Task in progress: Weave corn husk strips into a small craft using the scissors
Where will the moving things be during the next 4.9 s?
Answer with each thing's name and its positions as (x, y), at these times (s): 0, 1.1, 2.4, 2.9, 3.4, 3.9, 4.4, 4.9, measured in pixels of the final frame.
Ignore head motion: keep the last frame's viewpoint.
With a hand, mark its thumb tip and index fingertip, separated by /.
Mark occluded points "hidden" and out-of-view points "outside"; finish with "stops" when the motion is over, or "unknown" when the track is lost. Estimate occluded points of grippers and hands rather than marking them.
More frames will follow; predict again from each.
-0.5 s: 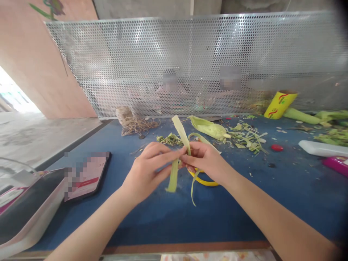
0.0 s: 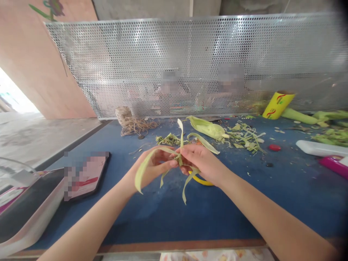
knotted pale green corn husk strips: (180, 156) (174, 156) (178, 155) (182, 153) (181, 154) (174, 166) (176, 165) (177, 158)
left hand: (176, 159)/(176, 152) (180, 162)/(176, 155) (179, 157)/(174, 148) (174, 154)/(176, 150) (112, 131)/(138, 125) (174, 154)/(170, 164) (167, 148)/(171, 151) (165, 149)/(165, 153)
right hand: (179, 152)/(175, 158) (180, 161)/(177, 149) (175, 160)/(177, 154) (178, 154)/(179, 156) (177, 157)/(176, 163) (171, 169)/(171, 180) (178, 153)/(169, 167) (175, 158)/(173, 165)

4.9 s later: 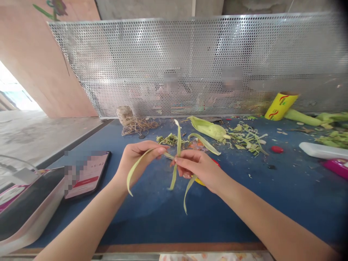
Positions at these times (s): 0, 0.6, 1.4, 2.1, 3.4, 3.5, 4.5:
knotted pale green corn husk strips: (177, 159) (185, 150) (180, 158) (175, 155) (175, 158) (175, 157) (180, 162)
left hand: (165, 150)/(165, 154) (180, 170)/(176, 153) (184, 162)/(182, 161) (178, 155)/(175, 160) (173, 149)/(167, 154) (174, 149)/(168, 153) (186, 166)/(181, 156)
right hand: (175, 159)/(173, 166) (181, 151)/(183, 151) (184, 148)/(177, 143) (179, 157)/(176, 144) (175, 158)/(176, 161) (175, 158)/(177, 161) (179, 152)/(175, 152)

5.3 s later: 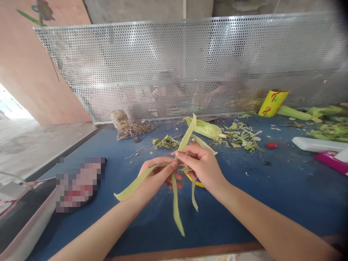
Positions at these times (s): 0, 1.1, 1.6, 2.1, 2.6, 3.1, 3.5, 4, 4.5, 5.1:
left hand: (180, 163)/(181, 166) (176, 165)/(171, 151) (176, 163)/(170, 150) (179, 166)/(179, 156) (180, 165)/(178, 160) (182, 165)/(182, 167) (174, 159)/(179, 159) (174, 159)/(168, 171) (170, 156)/(162, 164) (173, 161)/(172, 157)
right hand: (177, 154)/(173, 157) (174, 162)/(176, 163) (175, 162)/(176, 160) (179, 152)/(173, 153) (178, 155)/(172, 152) (180, 152)/(177, 154) (177, 154)/(176, 158) (173, 167)/(177, 167) (175, 164)/(177, 165) (182, 157)/(175, 152)

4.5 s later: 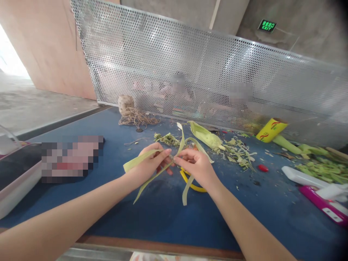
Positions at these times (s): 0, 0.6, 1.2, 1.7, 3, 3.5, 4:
knotted pale green corn husk strips: (174, 159) (173, 157) (171, 157) (169, 155) (174, 157) (170, 159) (172, 169)
left hand: (173, 151)/(164, 157) (175, 156)/(173, 153) (175, 156)/(172, 155) (173, 151)/(168, 153) (177, 160)/(172, 156) (174, 159)/(170, 156) (178, 179)/(178, 176)
right hand: (175, 160)/(176, 162) (183, 155)/(178, 150) (183, 171)/(175, 171) (189, 162)/(175, 165) (177, 155)/(178, 158) (179, 167)/(181, 158) (178, 164)/(172, 158)

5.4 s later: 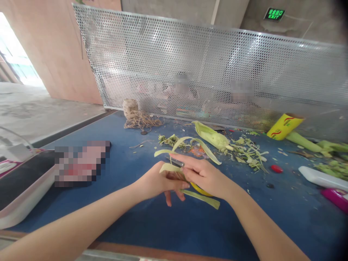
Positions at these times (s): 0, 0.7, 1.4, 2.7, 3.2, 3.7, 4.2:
knotted pale green corn husk strips: (177, 170) (179, 172) (180, 175) (185, 175) (180, 171) stops
left hand: (190, 187)/(190, 187) (190, 179)/(185, 186) (193, 186)/(187, 188) (191, 176)/(189, 189) (186, 169)/(185, 178) (185, 165)/(182, 175) (185, 164)/(182, 173)
right hand: (184, 172)/(171, 156) (183, 169)/(182, 171) (176, 178)/(187, 162) (186, 181)/(187, 168) (187, 171)/(182, 172) (187, 172)/(180, 174) (187, 170)/(183, 168)

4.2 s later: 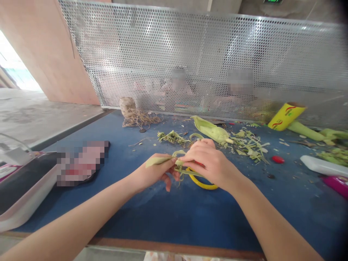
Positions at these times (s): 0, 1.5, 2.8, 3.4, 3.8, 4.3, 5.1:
knotted pale green corn husk strips: (178, 165) (176, 163) (185, 167) (182, 161) (183, 160) (182, 161) (175, 152)
left hand: (183, 160)/(181, 169) (183, 173)/(178, 173) (183, 178)/(185, 169) (182, 169)/(174, 145) (183, 168)/(175, 149) (184, 170)/(181, 159) (173, 147)/(168, 159)
right hand: (185, 165)/(181, 164) (184, 167)/(179, 163) (179, 187)/(179, 149) (179, 175)/(173, 145) (187, 147)/(178, 145) (180, 157)/(186, 155) (209, 139)/(193, 132)

